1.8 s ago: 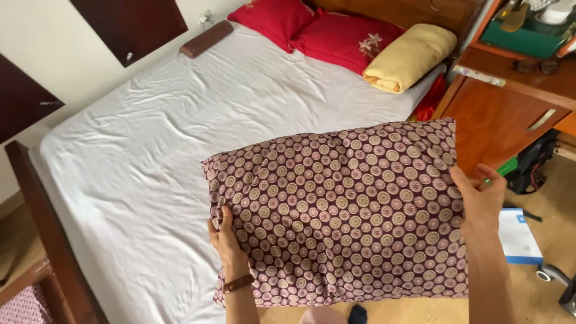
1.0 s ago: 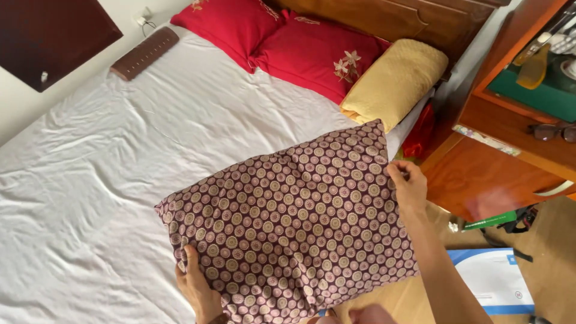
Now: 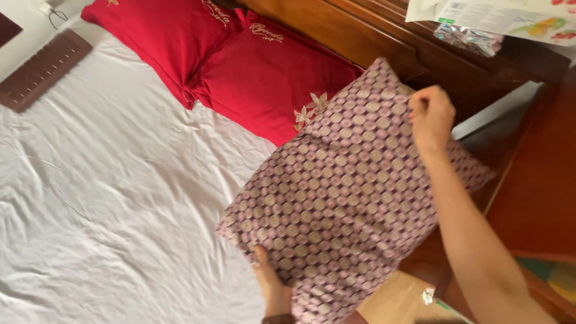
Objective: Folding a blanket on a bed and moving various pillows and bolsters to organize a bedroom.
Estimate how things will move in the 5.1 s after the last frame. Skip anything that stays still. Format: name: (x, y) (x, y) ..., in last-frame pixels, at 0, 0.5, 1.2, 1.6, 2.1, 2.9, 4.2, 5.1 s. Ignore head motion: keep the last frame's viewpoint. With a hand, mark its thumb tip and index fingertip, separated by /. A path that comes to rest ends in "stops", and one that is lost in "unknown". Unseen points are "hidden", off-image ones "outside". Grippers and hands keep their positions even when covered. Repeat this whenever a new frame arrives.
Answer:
purple circle-patterned pillow: (347, 193) (391, 154) (404, 150) (400, 155) (378, 156) (378, 156) hidden hidden
left hand: (257, 246)/(261, 240) (354, 206)/(323, 204) (352, 202)/(320, 204) (353, 196)/(313, 194) (350, 217)/(328, 184) outside unknown
right hand: (417, 97)/(417, 101) (399, 128)/(424, 110) (379, 130)/(393, 96) (378, 135)/(392, 105) (363, 196)/(374, 174) outside unknown

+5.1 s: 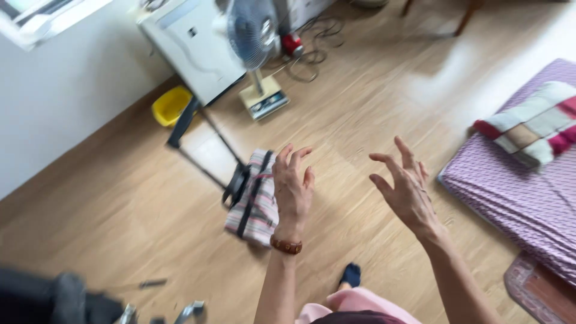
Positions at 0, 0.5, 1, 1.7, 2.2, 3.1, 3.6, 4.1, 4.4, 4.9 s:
left hand: (310, 170)/(308, 150) (353, 91)/(357, 71) (398, 41)/(406, 21) outside outside outside outside outside outside (499, 26)/(513, 26)
right hand: (370, 178)/(372, 155) (394, 106)/(402, 86) (423, 58)/(434, 38) outside outside outside outside outside outside (485, 52)/(498, 54)

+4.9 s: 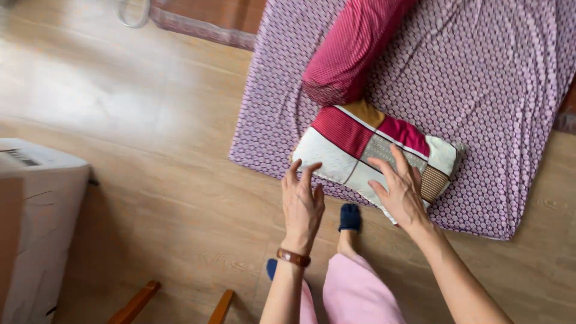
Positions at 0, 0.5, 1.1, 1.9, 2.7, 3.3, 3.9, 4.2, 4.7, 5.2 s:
patchwork pillow: (376, 157) (376, 157) (354, 119) (287, 181) outside outside outside outside stops
left hand: (318, 187)/(317, 164) (313, 137)/(295, 120) (303, 130)/(303, 127) (248, 248)/(235, 248) outside outside outside outside outside outside
right hand: (371, 183)/(373, 159) (385, 150)/(395, 130) (395, 147)/(399, 145) (386, 128)/(389, 119) outside outside outside outside outside outside

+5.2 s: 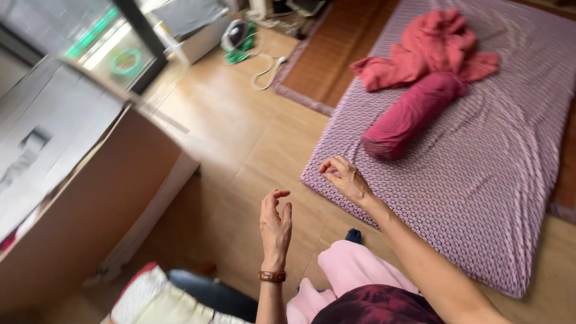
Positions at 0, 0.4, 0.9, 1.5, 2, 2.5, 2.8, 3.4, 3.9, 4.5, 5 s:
pink dotted bolster: (414, 115) (414, 115) (414, 115) (414, 115) (414, 115) (384, 127) (390, 118) (381, 109) (364, 99) (343, 139) (274, 256)
left hand: (288, 205)/(284, 192) (369, 182)/(373, 171) (388, 150)/(393, 143) (379, 130)/(378, 126) (366, 154)/(360, 149) (367, 143)/(358, 143) (370, 140)/(366, 140) (372, 133)/(370, 133) (351, 112)/(337, 123) (335, 165)/(310, 161) (299, 306)/(294, 315)
right hand: (324, 175)/(323, 172) (396, 170)/(396, 168) (412, 159)/(413, 158) (388, 146)/(389, 146) (374, 153)/(377, 150) (373, 151)/(377, 149) (380, 148)/(383, 148) (388, 135)/(377, 150) (365, 112)/(360, 121) (331, 121)/(327, 126) (276, 225)/(254, 198)

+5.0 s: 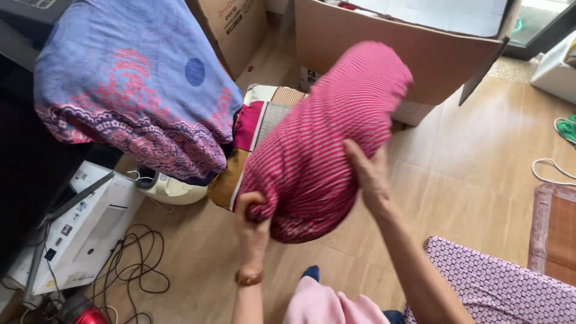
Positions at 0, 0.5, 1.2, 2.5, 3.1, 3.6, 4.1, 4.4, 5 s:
pink dotted bolster: (320, 148) (418, 57) stops
left hand: (273, 206)/(265, 201) (263, 190)/(268, 181) (530, 257)/(555, 271) outside outside outside outside outside outside
right hand: (349, 146)/(365, 124) (299, 183)/(311, 152) outside outside outside outside outside outside outside

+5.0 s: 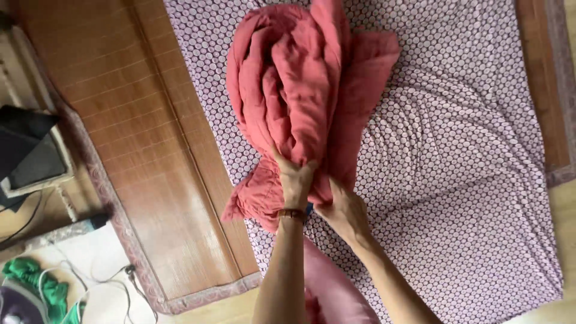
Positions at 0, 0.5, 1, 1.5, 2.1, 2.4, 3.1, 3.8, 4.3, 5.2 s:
coral pink blanket: (301, 103) (262, 190) (243, 293) outside outside outside outside hidden outside outside
left hand: (314, 161)/(269, 146) (276, 263)/(252, 233) outside outside outside outside outside outside outside outside
right hand: (312, 202)/(323, 182) (342, 228)/(344, 210) (351, 212)/(312, 219) (295, 247)/(292, 231) outside outside outside unknown

